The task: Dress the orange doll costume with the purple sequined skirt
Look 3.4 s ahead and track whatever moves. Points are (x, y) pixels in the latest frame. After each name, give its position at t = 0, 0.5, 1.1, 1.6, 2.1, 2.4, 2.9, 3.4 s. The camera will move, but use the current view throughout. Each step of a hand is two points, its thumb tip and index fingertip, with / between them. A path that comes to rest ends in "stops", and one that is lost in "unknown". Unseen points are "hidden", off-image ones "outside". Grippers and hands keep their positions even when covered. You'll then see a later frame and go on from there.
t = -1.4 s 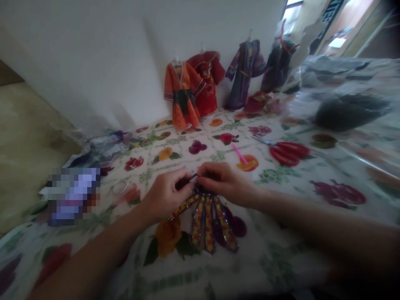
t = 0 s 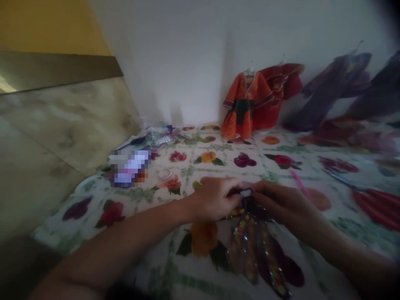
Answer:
left hand: (243, 197)/(246, 199) (245, 201)/(244, 206) (251, 198)/(240, 204) (245, 201)/(241, 203) (248, 196)/(245, 200) (248, 198)/(241, 203) (246, 195)/(240, 205) (248, 198)/(236, 203)

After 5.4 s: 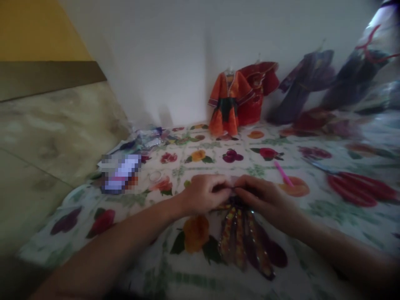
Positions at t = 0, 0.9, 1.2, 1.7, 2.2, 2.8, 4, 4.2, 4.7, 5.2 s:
right hand: (236, 189)/(237, 196) (239, 192)/(239, 198) (242, 192)/(237, 197) (237, 192)/(237, 197) (237, 192)/(240, 197) (242, 189)/(242, 195) (241, 195)/(240, 195) (241, 194)/(240, 195) (242, 188)/(241, 187) (240, 187)/(235, 180)

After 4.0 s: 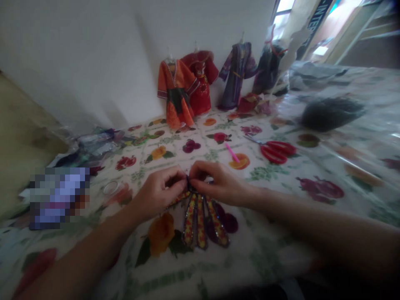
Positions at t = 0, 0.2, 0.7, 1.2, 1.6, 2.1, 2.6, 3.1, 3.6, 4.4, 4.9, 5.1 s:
right hand: (195, 182)/(194, 183) (195, 182)/(194, 183) (194, 176)/(193, 175) (192, 175)/(188, 169) (194, 174)/(191, 169) (195, 180)/(194, 177) (195, 175)/(196, 172) (195, 182)/(195, 181) (197, 182)/(194, 181) stops

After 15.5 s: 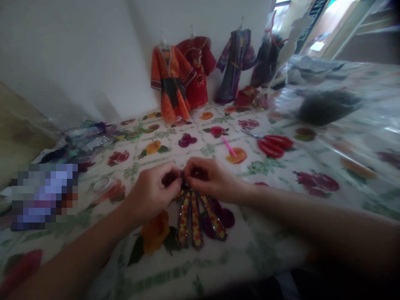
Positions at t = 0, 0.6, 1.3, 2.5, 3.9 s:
left hand: (180, 181)/(180, 183) (180, 181)/(179, 184) (180, 182)/(179, 184) (179, 180)/(181, 183) (176, 172)/(179, 176)
right hand: (190, 182)/(188, 182) (189, 182)/(188, 181) (190, 183)/(188, 182) (190, 181)/(188, 181) (187, 170)/(185, 170)

